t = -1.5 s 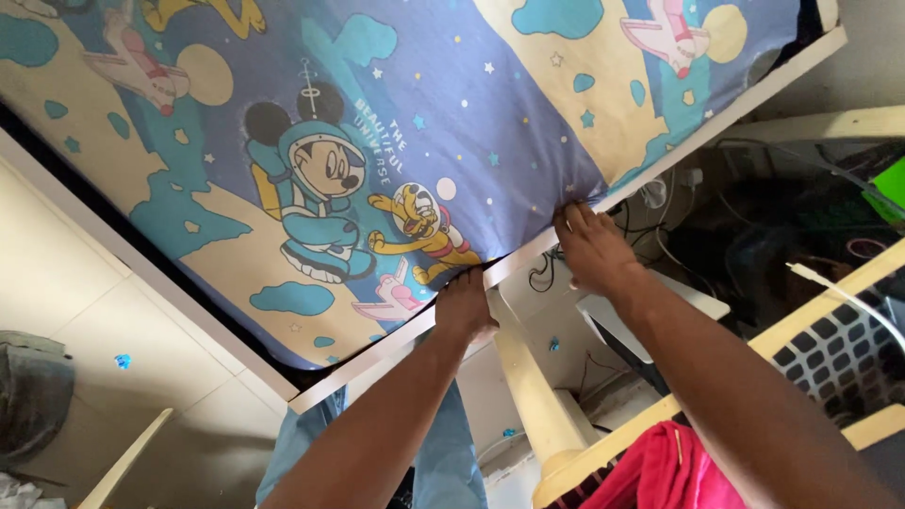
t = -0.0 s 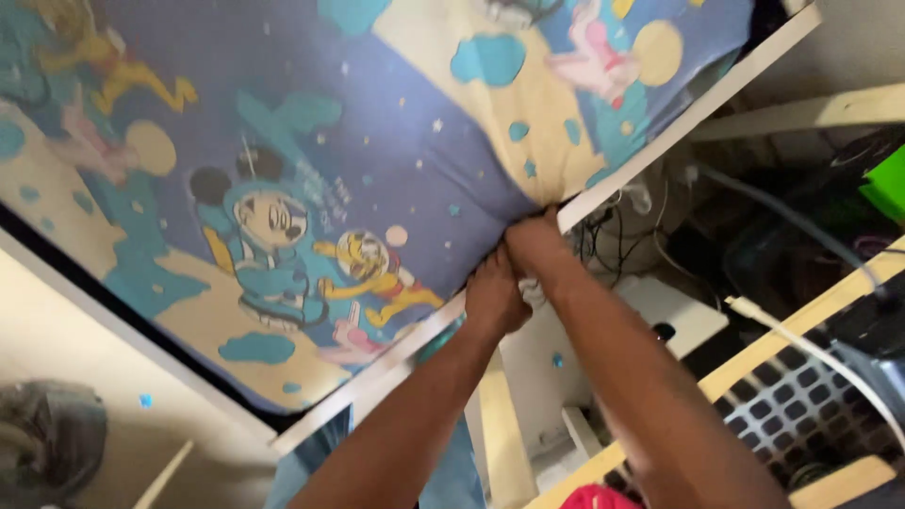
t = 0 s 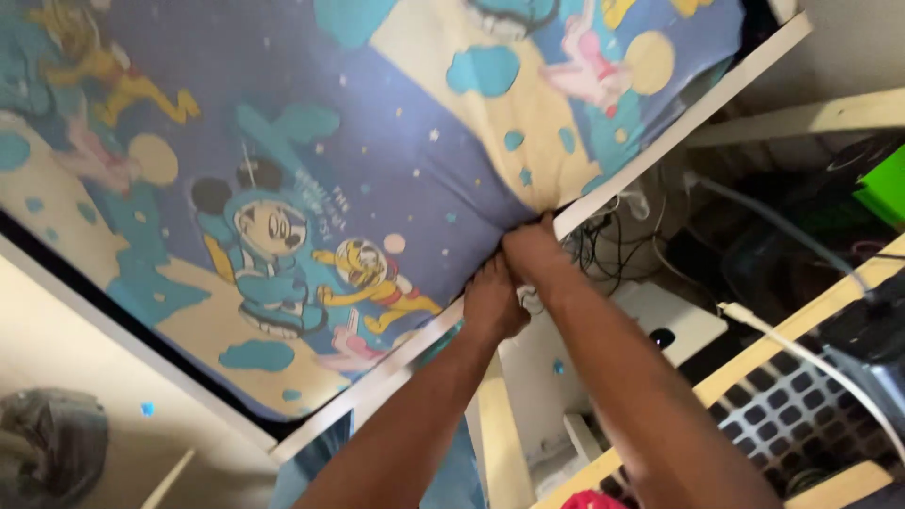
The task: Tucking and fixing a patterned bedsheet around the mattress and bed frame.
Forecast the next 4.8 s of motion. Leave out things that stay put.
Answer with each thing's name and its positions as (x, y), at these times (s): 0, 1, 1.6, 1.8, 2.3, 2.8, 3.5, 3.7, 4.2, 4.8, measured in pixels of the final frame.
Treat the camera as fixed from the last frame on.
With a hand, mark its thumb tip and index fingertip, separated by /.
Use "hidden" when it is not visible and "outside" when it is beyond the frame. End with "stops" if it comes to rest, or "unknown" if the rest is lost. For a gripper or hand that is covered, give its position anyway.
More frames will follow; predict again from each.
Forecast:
Mickey Mouse patterned bedsheet: (346, 170) (359, 162) (357, 149) (361, 142) (358, 144) (347, 135) (373, 131) (384, 137) (372, 137) (387, 93)
left hand: (517, 306)/(501, 251) (528, 298)/(507, 250) (527, 299)/(502, 260) (529, 297)/(499, 255) (525, 297)/(500, 258) (543, 304)/(499, 251) (542, 282)/(519, 268) (557, 275)/(534, 264) (611, 226)/(602, 186) (597, 221)/(592, 172)
right hand: (514, 257)/(516, 253) (506, 254)/(510, 256) (532, 242)/(525, 233) (609, 224)/(605, 201) (610, 196)/(609, 179) (617, 218)/(616, 175) (619, 218)/(618, 179) (621, 218)/(617, 179) (618, 210)/(608, 181) (632, 76)/(664, 80)

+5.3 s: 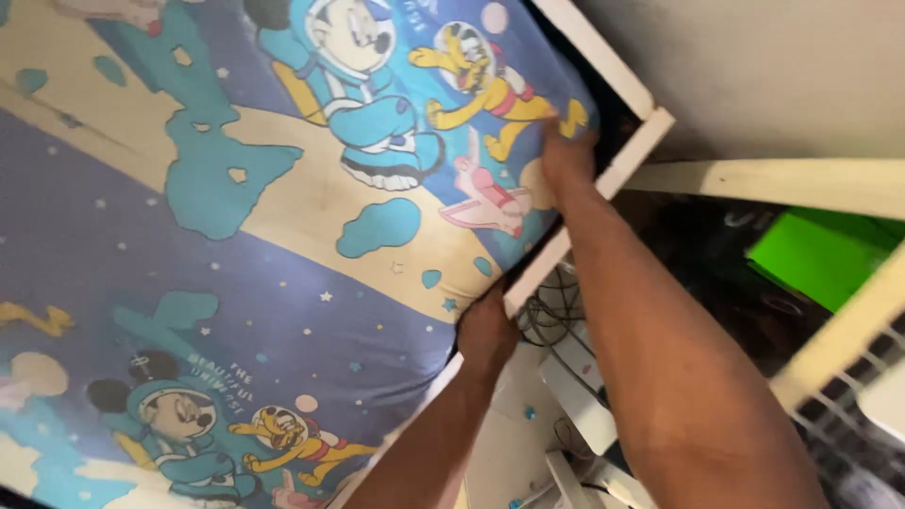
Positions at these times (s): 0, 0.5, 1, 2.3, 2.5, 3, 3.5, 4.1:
Mickey Mouse patterned bedsheet: (269, 240) (274, 219) (254, 207) (290, 124) (307, 111) (323, 114) (325, 137) (315, 142)
left hand: (509, 316)/(500, 267) (511, 319)/(499, 269) (509, 317)/(503, 272) (573, 105)/(563, 86) (580, 90)/(571, 56) (602, 114)/(576, 65) (595, 93)/(579, 67) (563, 326)/(543, 277)
right hand: (540, 115)/(586, 125) (562, 101)/(572, 124) (594, 129)/(611, 138) (565, 130)/(606, 123) (572, 130)/(610, 113) (579, 133)/(622, 113) (567, 147)/(598, 135) (580, 136)/(596, 141)

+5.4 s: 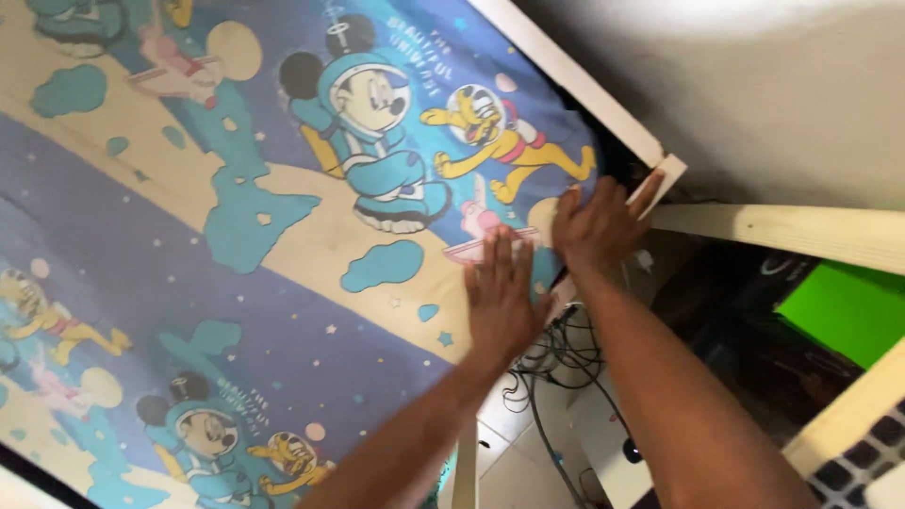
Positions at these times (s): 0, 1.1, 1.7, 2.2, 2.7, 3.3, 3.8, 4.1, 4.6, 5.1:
Mickey Mouse patterned bedsheet: (269, 240) (310, 164) (263, 131) (236, 112) (252, 113) (271, 118) (303, 134) (311, 138) (256, 86) (259, 86)
left hand: (549, 298)/(523, 238) (561, 91)/(531, 36) outside (434, 12)/outside outside outside outside outside (473, 40)/outside (498, 61)/(472, 18)
right hand: (574, 187)/(599, 189) (572, 190)/(604, 163) (567, 191)/(596, 167) (569, 190)/(599, 174) (567, 187)/(598, 173) (565, 187)/(596, 176) (565, 184)/(595, 177) (564, 185)/(594, 179) (563, 184)/(596, 170) (564, 184)/(597, 163)

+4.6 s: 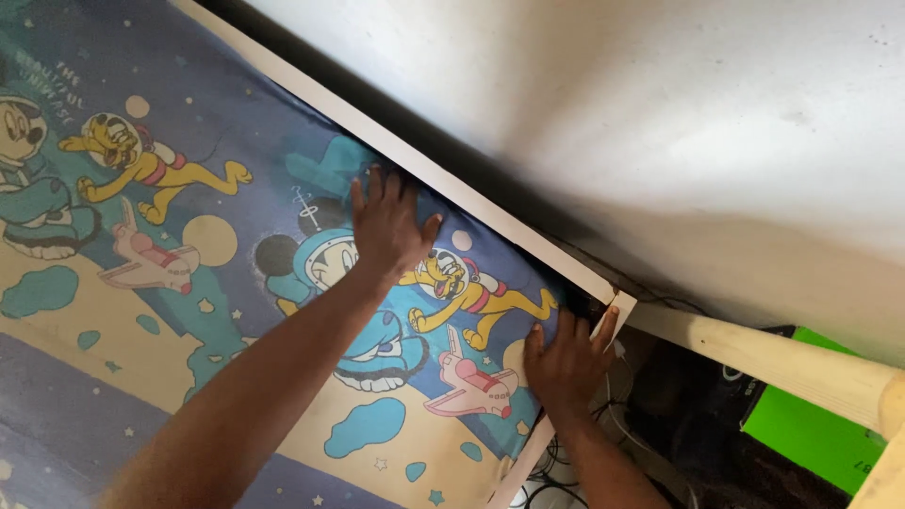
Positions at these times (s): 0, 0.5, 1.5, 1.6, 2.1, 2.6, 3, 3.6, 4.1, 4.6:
Mickey Mouse patterned bedsheet: (240, 283) (244, 283) (267, 294) (262, 300) (327, 326) (245, 369) (158, 421) outside outside outside
left hand: (439, 212)/(411, 173) (464, 227)/(436, 197) (557, 295)/(545, 289) (559, 299)/(554, 290) (535, 407)/(526, 355) (520, 469)/(508, 407) outside/(380, 504) outside outside outside
right hand: (537, 327)/(564, 310) (537, 329)/(564, 306) (544, 330)/(561, 313) (547, 325)/(567, 307) (548, 330)/(574, 306) (539, 329)/(565, 321) (541, 320)/(561, 293) outside outside outside

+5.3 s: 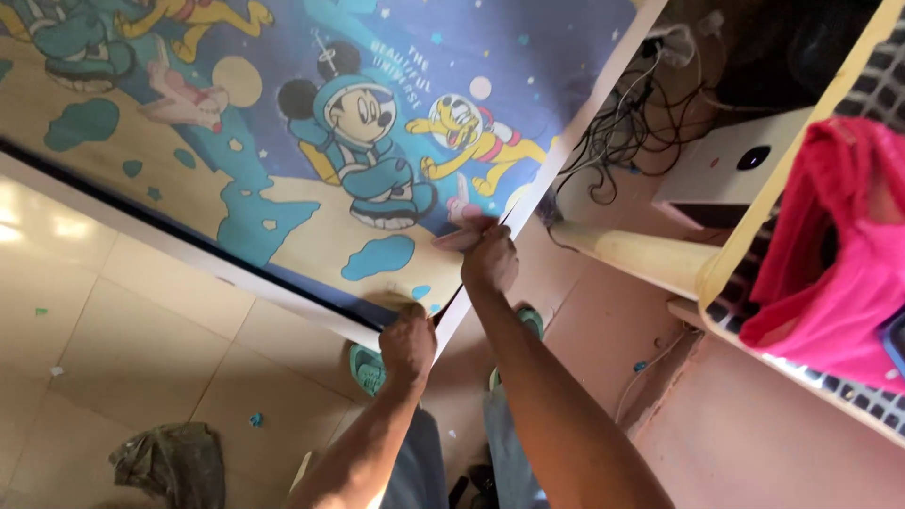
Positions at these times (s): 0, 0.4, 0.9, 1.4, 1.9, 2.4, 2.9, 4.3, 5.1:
Mickey Mouse patterned bedsheet: (339, 120) (323, 123) (326, 137) (331, 158) (324, 99) (293, 82) (254, 71) (119, 15) (71, 27)
left hand: (428, 317)/(419, 321) (417, 329)/(415, 325) (416, 347)/(417, 344) (382, 350)/(370, 332) (340, 304)/(324, 279) (262, 305)/(235, 249) (248, 314)/(235, 259) (43, 122)/outside outside/(7, 149)
right hand: (483, 234)/(490, 235) (478, 248)/(488, 248) (444, 294)/(450, 288) (400, 372)/(414, 329) (357, 356)/(380, 333) (270, 357)/(285, 289) (250, 334)/(280, 284) (60, 177)/(67, 105) (43, 216)/(72, 176)

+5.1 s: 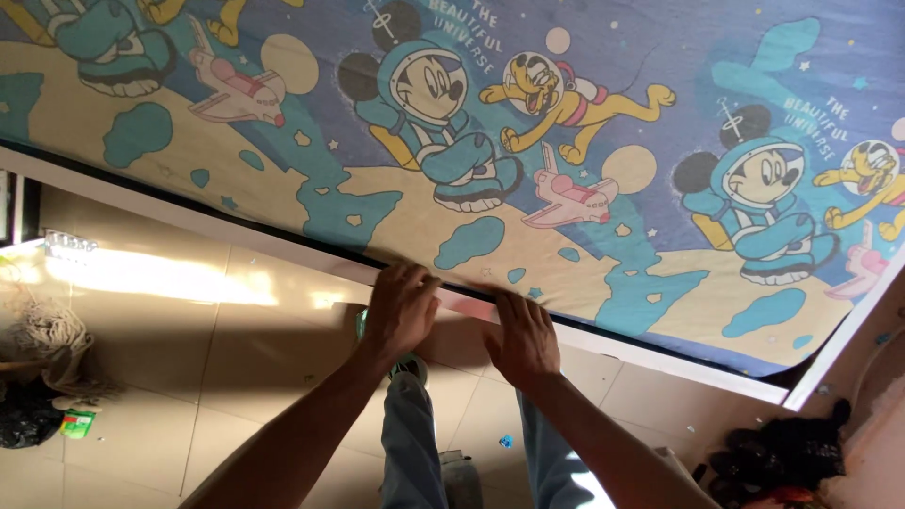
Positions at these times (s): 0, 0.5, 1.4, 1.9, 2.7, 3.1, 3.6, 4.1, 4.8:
Mickey Mouse patterned bedsheet: (474, 148) (496, 143) (506, 149) (503, 136) (504, 154) (509, 161) (521, 144) (524, 139) (456, 151)
left hand: (437, 302)/(436, 281) (477, 326)/(455, 287) (469, 325)/(455, 286) (471, 315)/(470, 277) (498, 293)/(465, 274) (495, 295)/(478, 275) (491, 282)/(458, 254) (394, 285)/(379, 256) (332, 281)/(327, 239)
right hand: (485, 339)/(495, 295) (475, 335)/(493, 287) (488, 335)/(503, 285) (473, 323)/(461, 296) (482, 292)/(473, 291) (492, 299)/(486, 302) (514, 342)/(541, 298) (518, 348)/(517, 302) (387, 333)/(413, 286)

